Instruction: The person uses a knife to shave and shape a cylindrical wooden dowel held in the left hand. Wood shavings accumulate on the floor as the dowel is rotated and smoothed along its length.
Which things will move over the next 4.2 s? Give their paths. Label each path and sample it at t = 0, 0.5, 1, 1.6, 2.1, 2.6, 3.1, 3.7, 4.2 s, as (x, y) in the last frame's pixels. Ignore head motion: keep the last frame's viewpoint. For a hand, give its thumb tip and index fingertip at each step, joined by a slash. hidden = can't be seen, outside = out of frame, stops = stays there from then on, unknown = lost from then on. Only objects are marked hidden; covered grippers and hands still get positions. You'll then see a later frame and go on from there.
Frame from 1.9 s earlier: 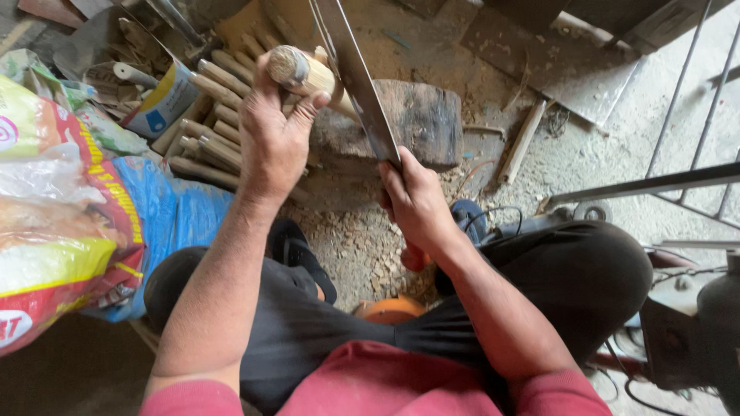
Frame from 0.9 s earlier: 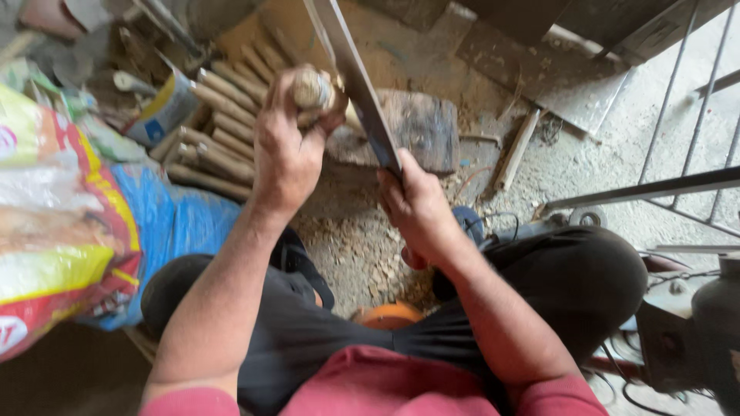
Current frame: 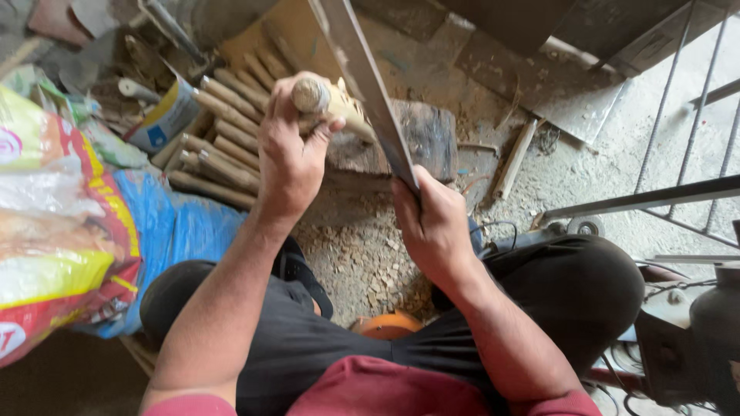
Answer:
wooden dowel with metal ferrule: (335, 107) (329, 110) (337, 100) (334, 87) (322, 110) (334, 103) stops
machete with red handle: (379, 118) (370, 119) (381, 109) (382, 111) (361, 119) (366, 116) (387, 108) stops
left hand: (345, 112)/(318, 79) (338, 116)/(309, 85) (353, 121)/(330, 86) (351, 116)/(332, 89) (346, 107)/(329, 81) (350, 113)/(322, 78) (348, 115)/(323, 81) (342, 102)/(320, 69) (337, 110)/(317, 87)
right hand: (399, 185)/(399, 187) (393, 185)/(397, 189) (382, 187)/(381, 200) (374, 180)/(372, 201) (373, 172)/(367, 172) (383, 163)/(388, 173) (394, 168)/(395, 172) (398, 154)/(397, 163) (395, 158)/(392, 169)

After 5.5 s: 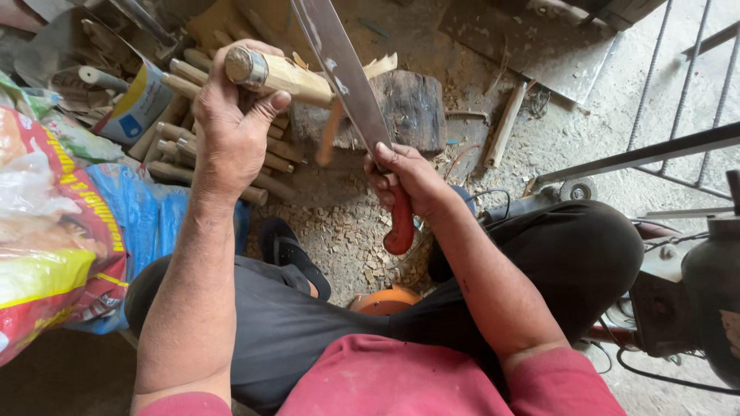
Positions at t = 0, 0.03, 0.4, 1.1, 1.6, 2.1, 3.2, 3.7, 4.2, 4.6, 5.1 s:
wooden dowel with metal ferrule: (296, 81) (297, 81) (290, 70) (292, 80) (305, 88) (304, 88) (307, 73) (306, 98) (309, 92) (304, 136) (266, 48)
machete with red handle: (356, 95) (357, 95) (349, 90) (330, 88) (367, 83) (364, 95) (367, 92) (342, 107) (360, 104) (316, 123) (363, 97)
left hand: (291, 92)/(271, 59) (291, 91)/(270, 56) (288, 78)/(267, 49) (299, 98)/(272, 70) (308, 96)/(277, 63) (310, 97)/(276, 63) (319, 100)/(280, 69) (312, 103)/(283, 71) (302, 111)/(300, 75) (315, 109)/(335, 117) (302, 80)/(286, 51)
right hand: (381, 143)/(373, 166) (381, 144)/(372, 166) (375, 156)/(373, 164) (358, 164)/(364, 168) (373, 165)/(372, 169) (374, 159)/(373, 159) (376, 157)/(374, 160) (365, 165)/(366, 173) (368, 161)/(370, 175) (357, 179)/(368, 184) (378, 169)/(380, 180)

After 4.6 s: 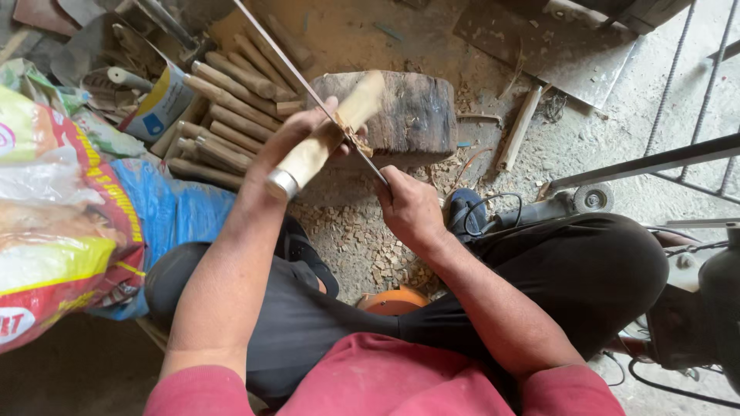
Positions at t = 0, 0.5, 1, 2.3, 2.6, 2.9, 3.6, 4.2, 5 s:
wooden dowel with metal ferrule: (326, 136) (295, 53) (315, 79) (308, 94) (311, 87) (303, 85) (298, 90) (311, 77) (315, 83)
machete with red handle: (339, 125) (384, 101) (367, 109) (343, 111) (377, 104) (365, 103) (345, 108) (376, 102) (365, 109)
left hand: (338, 112)/(355, 120) (327, 84)/(313, 56) (311, 92)/(287, 47) (314, 95)/(280, 61) (313, 96)/(278, 65) (306, 92)/(268, 65) (312, 89)/(275, 57) (312, 90)/(278, 61) (321, 87)/(285, 58)
right hand: (375, 179)/(386, 184) (396, 170)/(398, 180) (384, 173)/(387, 179) (366, 167)/(371, 171) (378, 160)/(380, 164) (378, 165)/(378, 171) (369, 167)/(371, 174) (387, 155)/(387, 159) (382, 163)/(386, 171)

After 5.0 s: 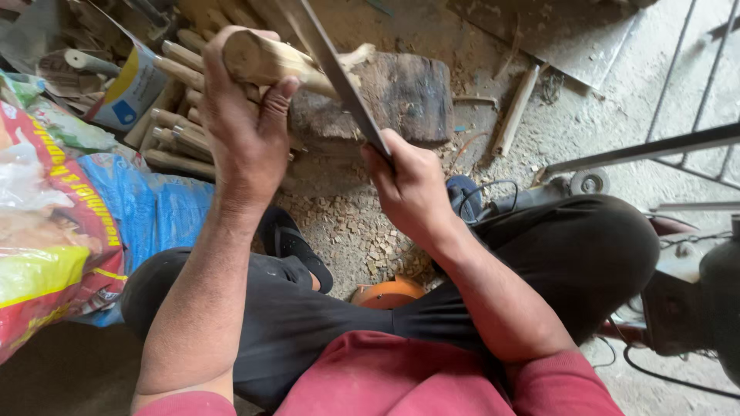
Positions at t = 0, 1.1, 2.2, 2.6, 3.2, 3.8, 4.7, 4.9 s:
machete with red handle: (348, 95) (347, 86) (350, 95) (356, 92) (380, 90) (352, 100) (347, 105) (343, 95)
left hand: (297, 72)/(252, 38) (307, 71)/(265, 35) (294, 59)/(248, 19) (295, 70)/(254, 31) (272, 67)/(228, 28) (297, 90)/(261, 56) (299, 95)/(252, 59) (295, 85)/(251, 53)
right hand: (369, 154)/(373, 162) (362, 134)/(374, 140) (365, 137)/(370, 144) (375, 137)/(381, 149) (388, 140)/(384, 152) (366, 162)/(369, 166) (361, 158)/(367, 160) (361, 162)/(363, 173)

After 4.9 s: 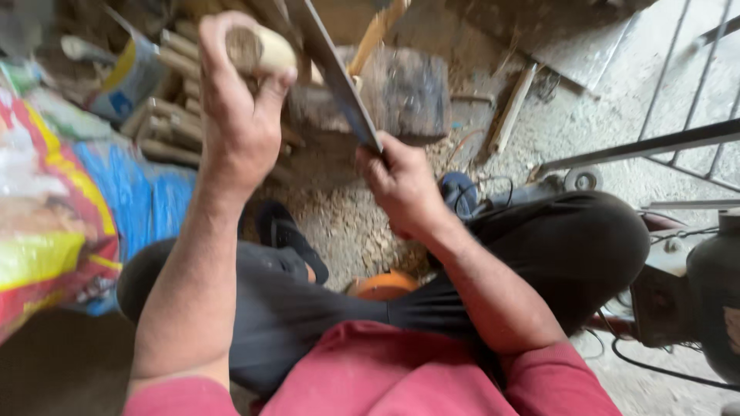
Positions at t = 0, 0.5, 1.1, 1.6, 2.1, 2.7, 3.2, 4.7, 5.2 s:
wooden dowel with metal ferrule: (280, 60) (282, 58) (292, 73) (298, 70) (303, 53) (303, 57) (285, 108) (298, 69) (286, 71)
machete with red handle: (343, 90) (346, 89) (354, 103) (364, 95) (360, 90) (356, 85) (351, 92) (332, 87) (324, 89)
left hand: (296, 78)/(253, 45) (295, 77)/(249, 48) (299, 84)/(259, 55) (306, 88)/(266, 58) (304, 84)/(257, 39) (312, 82)/(263, 36) (289, 71)/(309, 87) (310, 92)/(277, 48) (295, 72)/(269, 52)
right hand: (360, 158)/(362, 169) (364, 155)/(363, 163) (374, 156)/(374, 157) (375, 147)/(376, 151) (373, 142)/(377, 147) (372, 138)/(379, 152) (367, 157)/(362, 166) (356, 160)/(362, 165) (350, 157)/(358, 164)

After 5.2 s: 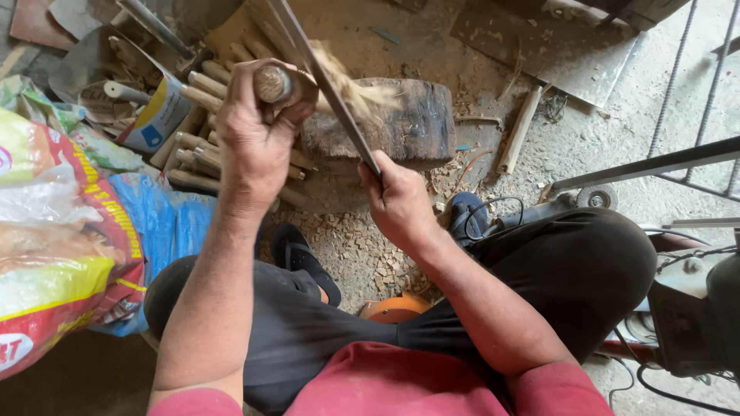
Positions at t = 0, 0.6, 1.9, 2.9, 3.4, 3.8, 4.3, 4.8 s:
machete with red handle: (338, 106) (339, 108) (337, 107) (344, 110) (354, 107) (354, 101) (348, 108) (365, 105)
right hand: (361, 167)/(368, 174) (363, 170)/(369, 177) (365, 162)/(373, 169) (364, 162)/(372, 166) (375, 171)/(366, 165) (372, 163)/(374, 175) (372, 159)/(378, 168) (388, 168)/(391, 169)

